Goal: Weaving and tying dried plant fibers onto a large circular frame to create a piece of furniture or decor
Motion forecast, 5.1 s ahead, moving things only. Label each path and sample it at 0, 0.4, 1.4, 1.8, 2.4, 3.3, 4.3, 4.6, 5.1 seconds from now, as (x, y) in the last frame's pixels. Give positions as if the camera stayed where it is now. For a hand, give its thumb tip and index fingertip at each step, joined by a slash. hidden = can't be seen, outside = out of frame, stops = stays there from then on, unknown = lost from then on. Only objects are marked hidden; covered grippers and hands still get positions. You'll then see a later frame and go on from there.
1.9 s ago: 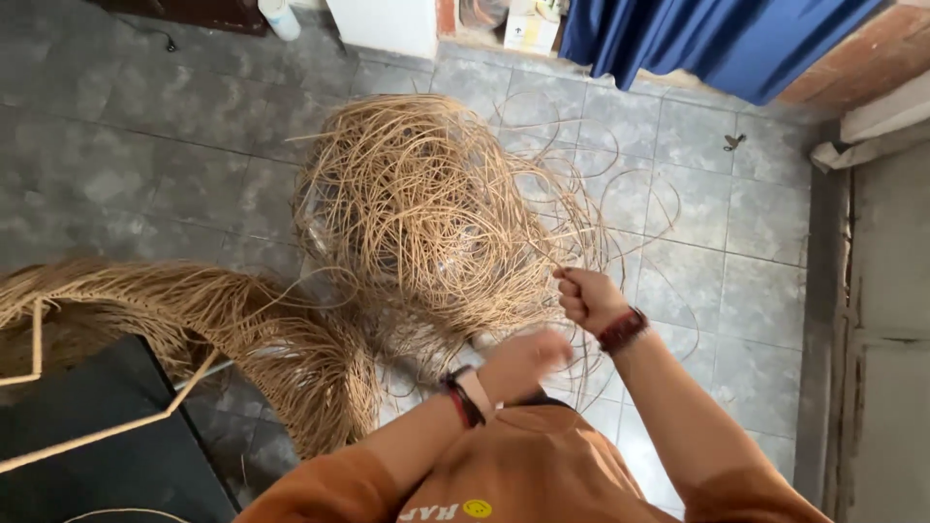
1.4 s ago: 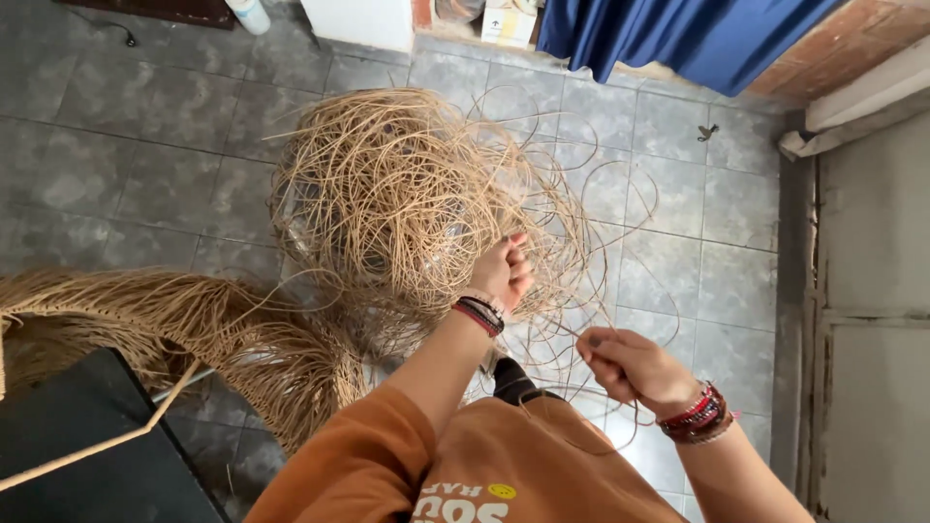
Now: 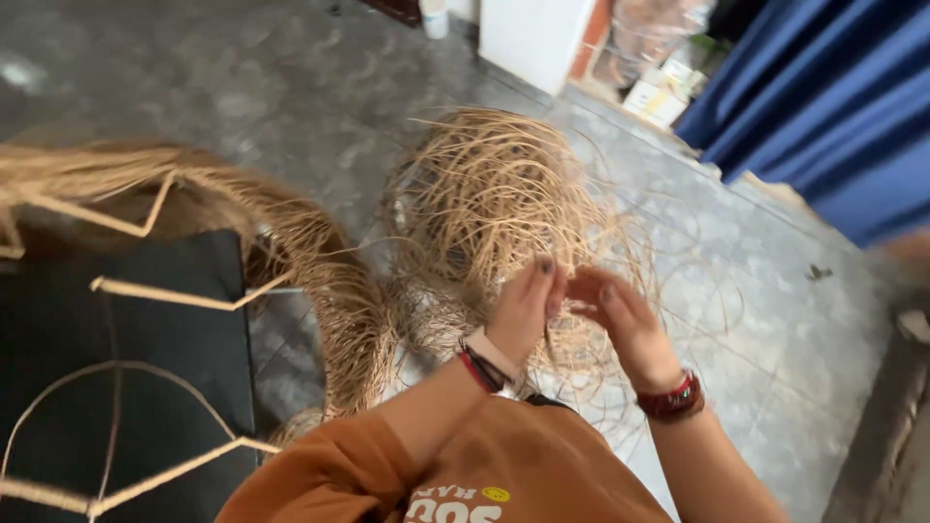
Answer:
long tan fiber strand: (552, 308) (503, 264) (363, 475) (365, 512) outside outside outside outside outside
left hand: (549, 264)/(562, 291) (481, 302)/(499, 287) outside outside outside outside outside outside outside
right hand: (600, 289)/(576, 273) (520, 234)/(502, 250) (416, 407)/(441, 406) (397, 462)/(419, 445) outside outside/(271, 510) outside (186, 469)/(186, 485) (195, 461)/(212, 446)

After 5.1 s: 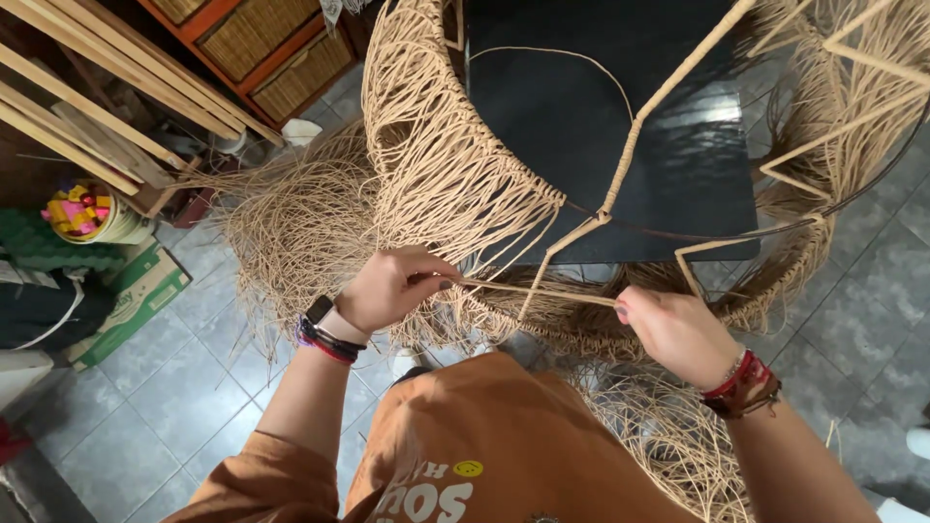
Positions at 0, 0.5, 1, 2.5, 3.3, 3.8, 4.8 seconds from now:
long tan fiber strand: (535, 292) (568, 163) (576, 182) (568, 242) (560, 247) (552, 256) (553, 252)
left hand: (452, 281)/(463, 275) (566, 329)/(580, 317) (577, 244)/(568, 218) (570, 291)/(564, 284) (568, 309)/(568, 322) (547, 340)/(560, 351) (531, 357)/(519, 357)
right hand: (626, 309)/(631, 320) (648, 204)/(620, 193) (591, 204)/(581, 207) (589, 270)/(578, 285) (565, 259)/(557, 261) (548, 261)/(543, 254) (561, 252)/(540, 248)

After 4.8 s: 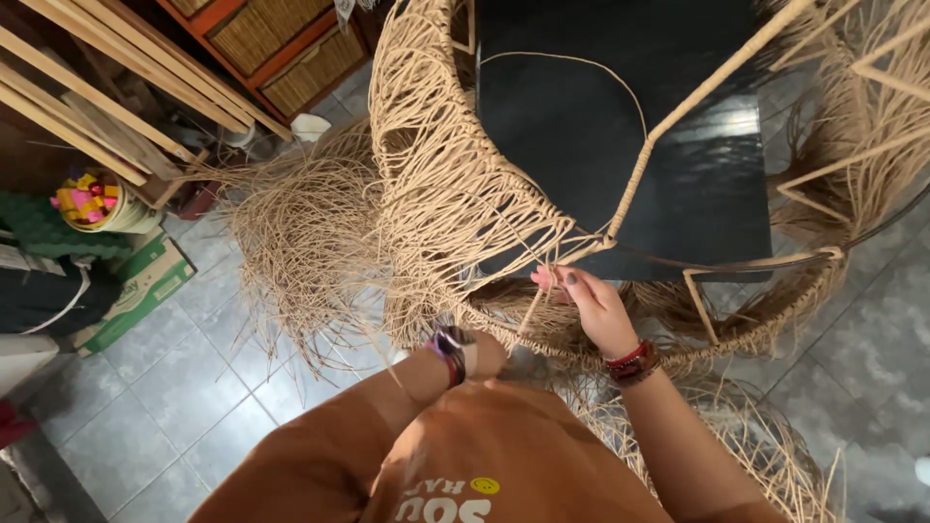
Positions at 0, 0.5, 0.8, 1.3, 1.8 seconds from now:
left hand: (524, 377)/(512, 375) (538, 319)/(554, 309) (550, 312)/(555, 316) (528, 281)/(543, 298) (501, 312)/(491, 326)

